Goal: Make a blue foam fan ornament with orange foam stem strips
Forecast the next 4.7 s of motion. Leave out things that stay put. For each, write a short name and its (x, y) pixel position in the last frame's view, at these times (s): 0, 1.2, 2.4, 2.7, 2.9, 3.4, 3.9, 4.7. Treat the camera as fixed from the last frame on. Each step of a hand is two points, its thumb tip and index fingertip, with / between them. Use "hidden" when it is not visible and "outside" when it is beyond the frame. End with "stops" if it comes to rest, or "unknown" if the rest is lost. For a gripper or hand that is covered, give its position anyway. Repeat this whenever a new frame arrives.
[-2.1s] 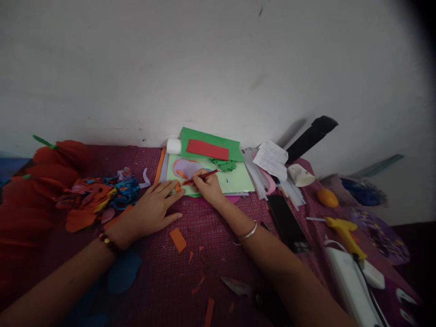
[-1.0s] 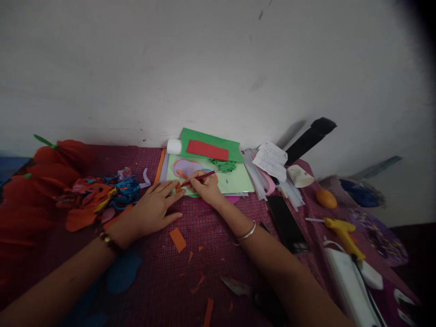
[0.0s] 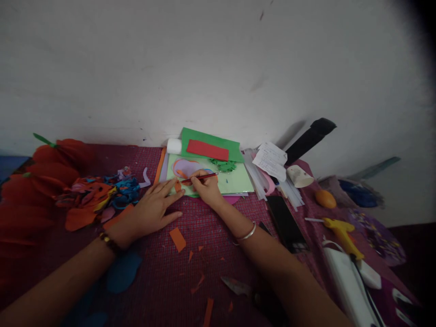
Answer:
red pencil: (200, 177) (240, 181) (193, 181) (195, 181) (195, 182) (194, 182) (197, 182) (197, 184)
left hand: (181, 212)/(185, 193) (177, 187)/(177, 194) (171, 206)/(175, 190) (171, 206)/(177, 190) (172, 208)/(179, 194) stops
right hand: (192, 177)/(191, 181) (234, 183)/(225, 181) (189, 180)/(188, 184) (191, 181)/(190, 184) stops

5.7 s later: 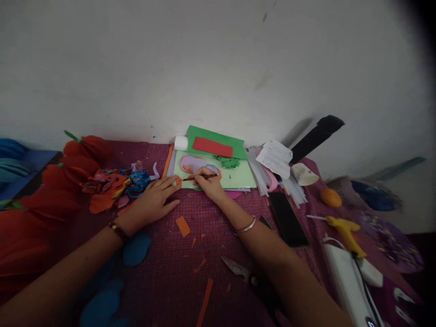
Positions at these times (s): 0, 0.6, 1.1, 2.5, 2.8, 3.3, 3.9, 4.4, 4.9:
red pencil: (200, 177) (201, 177) (198, 176) (200, 177) (211, 161) (243, 169) (240, 187) stops
small orange foam piece: (178, 181) (178, 181) (179, 181) (179, 182) (183, 186) (181, 182) (205, 249) (190, 257) (161, 245)
left hand: (178, 200)/(183, 187) (178, 200)/(183, 187) (178, 201)/(183, 188) (179, 200)/(185, 191) (176, 198)/(183, 193) (187, 187)/(184, 190) (202, 248)/(195, 248) (197, 275)/(189, 274) (171, 254)/(163, 250)
right hand: (195, 176)/(195, 179) (197, 175)/(196, 179) (192, 175)/(193, 179) (195, 175)/(194, 178) (207, 159)/(205, 161) (240, 169)/(238, 170) (235, 225)/(228, 219) (199, 247)/(201, 251) (204, 182)/(203, 182)

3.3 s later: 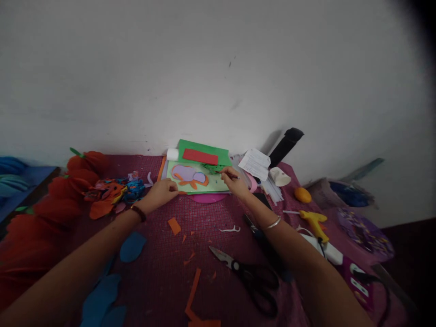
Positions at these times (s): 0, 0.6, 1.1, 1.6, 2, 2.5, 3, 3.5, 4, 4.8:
red pencil: (227, 174) (226, 190) stops
small orange foam piece: (173, 188) (190, 234) (179, 243) (156, 235) (154, 234) (166, 241) (168, 240) (162, 254) (178, 270) (211, 301)
orange foam leaf shape: (193, 185) (193, 185) (193, 185) (192, 184) (185, 203) (173, 240) (172, 239) (162, 253) (178, 269) (208, 301)
orange foam leaf shape: (183, 183) (183, 183) (183, 183) (183, 183) (183, 183) (183, 183) (183, 183) (183, 183) (182, 180) (213, 302)
left hand: (178, 191)/(175, 194) (187, 232)/(182, 233) (184, 252)/(178, 254) (163, 241)/(158, 241) (161, 242)/(159, 232) (167, 245)/(162, 249) (171, 246)/(163, 249) (163, 248)/(156, 250) (159, 243)/(155, 248) (212, 301)/(196, 314)
right hand: (223, 174)/(221, 175) (216, 217)/(211, 214) (187, 237)/(189, 240) (193, 187)/(193, 187) (187, 202)/(189, 205) (178, 224)/(175, 237) (176, 239)/(180, 238) (191, 193)/(188, 193) (180, 183)/(180, 184) (214, 295)/(207, 286)

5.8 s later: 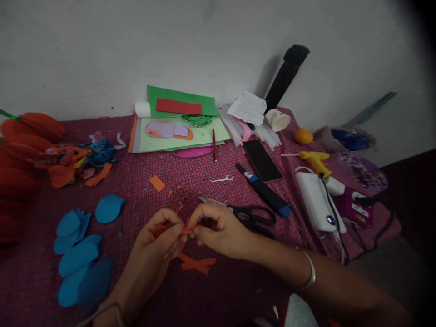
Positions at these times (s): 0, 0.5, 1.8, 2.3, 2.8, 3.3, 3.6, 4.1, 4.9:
black-handled scissors: (240, 212) (240, 212) (238, 212) (241, 209) (214, 211) (206, 224) stops
small orange foam piece: (186, 232) (188, 228) (181, 221) (183, 222) (168, 208) (162, 212) (163, 215) (167, 215) (170, 212)
orange foam leaf shape: (159, 231) (158, 242) hidden hidden hidden hidden hidden hidden hidden
orange foam leaf shape: (161, 230) (158, 243) hidden hidden hidden hidden hidden hidden hidden
left hand: (183, 224)/(178, 229) (186, 234)/(181, 232) (183, 231)/(178, 236) (176, 229)/(170, 232) (149, 216)/(155, 220) (143, 218)/(140, 229) (148, 222)/(140, 231) (150, 216)/(148, 225) (153, 212)/(154, 223)
right hand: (194, 231)/(190, 233) (188, 230)/(193, 233) (252, 226)/(238, 216) (256, 229)/(241, 213) (215, 270)/(189, 214) (212, 291)/(177, 232) (208, 277)/(183, 231) (198, 267)/(184, 233) (195, 269)/(180, 232)

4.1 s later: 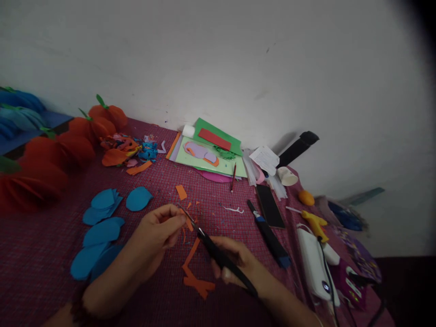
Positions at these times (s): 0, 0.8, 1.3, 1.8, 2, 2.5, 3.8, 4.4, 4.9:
black-handled scissors: (212, 248) (209, 247) (209, 247) (212, 248) (212, 248) (213, 249) (240, 220) (230, 228) (230, 219)
small orange foam piece: (188, 222) (191, 221) (190, 220) (191, 224) (189, 224) (187, 227) (195, 162) stops
orange foam leaf shape: hidden hidden hidden hidden hidden hidden hidden (197, 237) (202, 251)
orange foam leaf shape: hidden hidden hidden hidden hidden hidden hidden (195, 239) (199, 254)
left hand: (191, 216)/(183, 223) (193, 213)/(186, 223) (194, 215)/(185, 223) (194, 216)/(189, 227) (192, 217)/(185, 228) (192, 218)/(182, 228) (194, 146)/(203, 161) (197, 196)/(220, 215) (207, 208)/(230, 226)
right hand: (217, 277)/(202, 243) (219, 275)/(200, 241) (217, 272)/(199, 239) (220, 273)/(203, 243) (217, 275)/(203, 244) (221, 273)/(203, 245) (236, 228)/(232, 209) (237, 236)/(230, 220) (209, 242)/(208, 246)

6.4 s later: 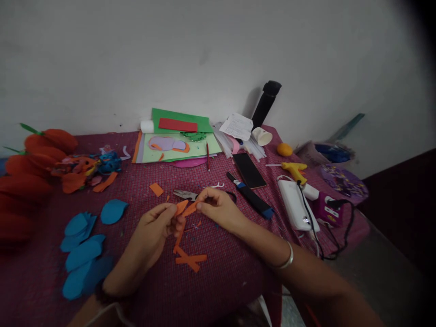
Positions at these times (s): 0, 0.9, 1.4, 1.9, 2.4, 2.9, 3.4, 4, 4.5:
orange foam leaf shape: (191, 209) (186, 222) (192, 214) (195, 207) (192, 215) (189, 217) (189, 216) (190, 210) (188, 215)
orange foam leaf shape: (181, 208) (179, 214) (174, 209) (182, 212) (186, 215) (188, 219) (188, 218) (188, 212) (186, 216)
left hand: (181, 208)/(179, 215) (185, 216)/(181, 218) (181, 214)/(172, 217) (186, 221)/(187, 208) (183, 205)/(190, 210) (185, 206)/(192, 211) (185, 207)/(192, 212) (189, 214)/(186, 212) (185, 215)/(185, 213)
right hand: (194, 206)/(200, 206) (186, 224)/(189, 225) (190, 216)/(194, 214) (193, 210)/(196, 205) (191, 214)/(194, 216) (190, 216)/(191, 217) (190, 216)/(191, 209) (188, 212)/(193, 208) (192, 213)/(191, 209)

